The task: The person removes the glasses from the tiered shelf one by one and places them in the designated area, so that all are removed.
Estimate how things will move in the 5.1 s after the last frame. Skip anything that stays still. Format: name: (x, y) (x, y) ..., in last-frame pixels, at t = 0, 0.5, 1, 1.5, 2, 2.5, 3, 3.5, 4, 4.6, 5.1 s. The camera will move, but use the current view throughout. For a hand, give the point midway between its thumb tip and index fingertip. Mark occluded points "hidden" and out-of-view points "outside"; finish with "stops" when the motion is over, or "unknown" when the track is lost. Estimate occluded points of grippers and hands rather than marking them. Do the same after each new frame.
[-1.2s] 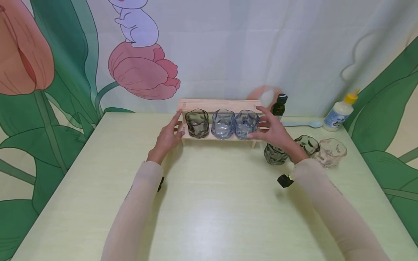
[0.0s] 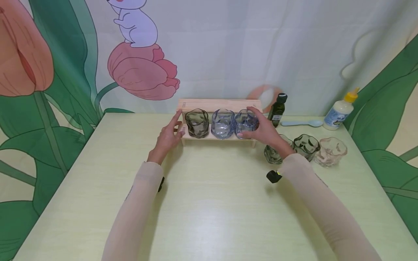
blue faceted glass: (246, 124) (246, 124) (245, 124) (245, 124) (247, 124) (252, 122) (259, 131) (270, 145) (278, 157) (279, 167) (278, 169)
right hand: (240, 121) (239, 120) (239, 121) (239, 121) (241, 120) (246, 119) (251, 128) (261, 140) (268, 153) (270, 159) (269, 162)

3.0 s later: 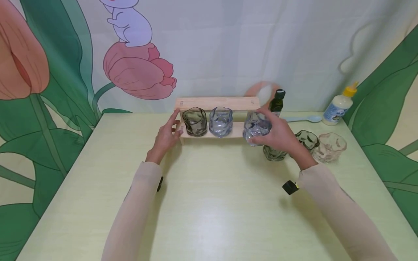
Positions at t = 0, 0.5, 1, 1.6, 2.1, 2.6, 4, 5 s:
blue faceted glass: (257, 128) (268, 143) (276, 154) (277, 164) (276, 167) stops
right hand: (249, 125) (259, 137) (266, 150) (268, 156) (268, 160) (268, 161) (276, 158) (264, 135)

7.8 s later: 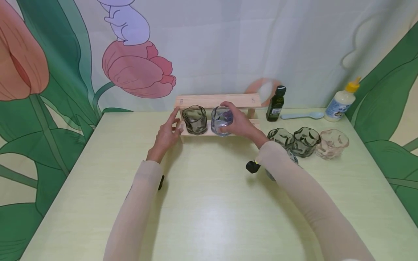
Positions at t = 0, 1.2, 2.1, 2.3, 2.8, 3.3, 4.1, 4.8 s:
blue faceted glass: (222, 120) (251, 122) (295, 134) (302, 138) (314, 148) (319, 156) (309, 164) (308, 166)
right hand: (218, 119) (246, 118) (285, 128) (291, 132) (303, 140) (308, 147) (300, 156) (300, 158)

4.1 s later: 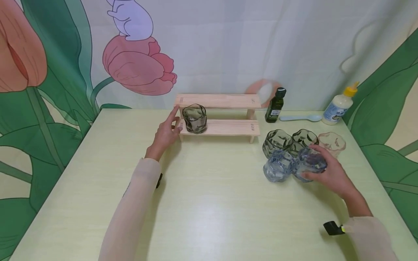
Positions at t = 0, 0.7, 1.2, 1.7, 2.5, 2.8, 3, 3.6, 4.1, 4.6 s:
right hand: (298, 157) (298, 159) (299, 158) (307, 147) (260, 115) (234, 115) (218, 118) (198, 117) (193, 116) (193, 117)

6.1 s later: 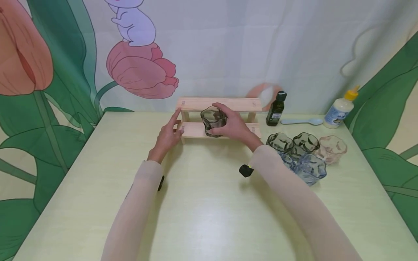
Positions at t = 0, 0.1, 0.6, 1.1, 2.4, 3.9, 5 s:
smoky green faceted glass: (214, 121) (217, 120) (237, 120) (265, 122) (329, 142) (346, 171) (339, 170)
right hand: (210, 118) (213, 117) (231, 118) (256, 119) (318, 135) (333, 161) (325, 161)

